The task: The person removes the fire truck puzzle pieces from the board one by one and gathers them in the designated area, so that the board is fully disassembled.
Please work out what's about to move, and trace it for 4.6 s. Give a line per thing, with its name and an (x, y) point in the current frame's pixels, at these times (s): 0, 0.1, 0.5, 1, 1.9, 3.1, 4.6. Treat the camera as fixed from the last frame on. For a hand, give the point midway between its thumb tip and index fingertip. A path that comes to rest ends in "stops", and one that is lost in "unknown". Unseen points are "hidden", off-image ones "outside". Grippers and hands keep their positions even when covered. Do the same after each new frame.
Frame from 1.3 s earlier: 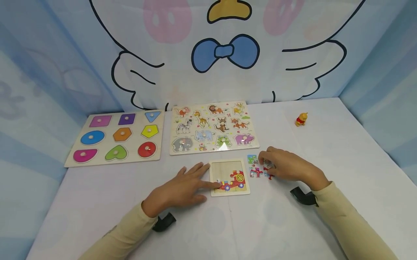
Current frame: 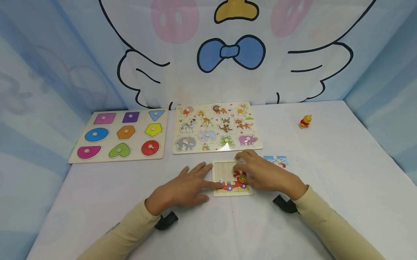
red jigsaw piece with yellow hose reel: (241, 176) (241, 176) (241, 177) (241, 175) (283, 164) (284, 173) (285, 174)
right hand: (239, 176) (239, 176) (241, 176) (240, 175) (281, 165) (282, 173) (236, 175)

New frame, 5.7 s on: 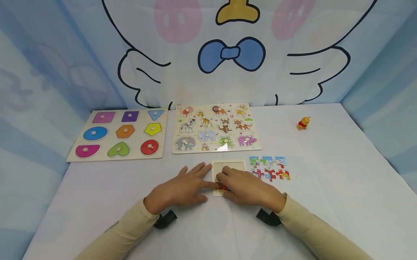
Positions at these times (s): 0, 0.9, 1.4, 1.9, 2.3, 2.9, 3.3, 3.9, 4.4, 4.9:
jigsaw piece with red truck nose: (220, 188) (221, 186) (221, 186) (220, 185) (220, 185) (220, 184) (246, 161) (259, 186) stops
right hand: (222, 190) (221, 186) (221, 183) (219, 185) (218, 185) (218, 187) (242, 167) (257, 189) (255, 187) (254, 186)

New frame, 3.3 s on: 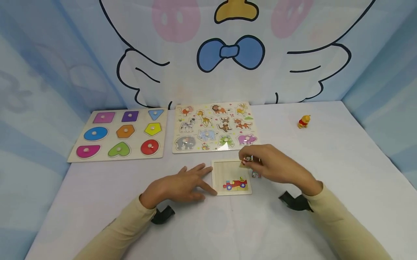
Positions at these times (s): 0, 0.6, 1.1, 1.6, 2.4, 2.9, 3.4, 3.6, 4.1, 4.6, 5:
jigsaw piece with red truck nose: (246, 160) (259, 185) (258, 184) (257, 184) (257, 184) (257, 185) hidden hidden hidden hidden hidden
right hand: (242, 167) (257, 188) (255, 186) (255, 185) (254, 185) (254, 183) (244, 177) (230, 181) (229, 189) stops

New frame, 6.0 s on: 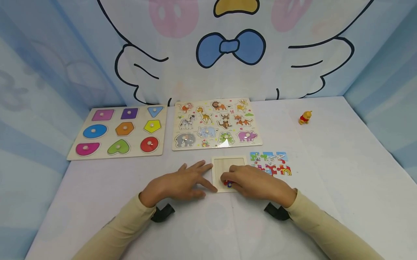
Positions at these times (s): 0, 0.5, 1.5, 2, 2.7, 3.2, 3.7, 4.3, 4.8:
jigsaw piece with truck front wheel: (229, 183) (231, 180) (271, 185) (271, 184) (271, 184) (270, 184) hidden hidden hidden
right hand: (228, 185) (233, 179) (270, 185) (270, 185) (268, 183) (267, 179) (240, 178) (241, 182) (242, 182)

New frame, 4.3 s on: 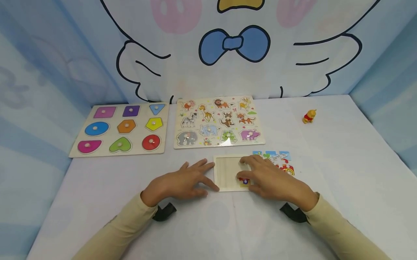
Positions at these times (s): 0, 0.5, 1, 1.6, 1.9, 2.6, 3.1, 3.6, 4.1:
jigsaw piece with truck rear wheel: (245, 181) (245, 181) (245, 181) (245, 181) (246, 178) (299, 178) (295, 183) (291, 181) (292, 181)
right hand: (244, 182) (244, 181) (243, 182) (243, 181) (246, 179) (295, 183) (289, 187) (286, 183) (287, 184)

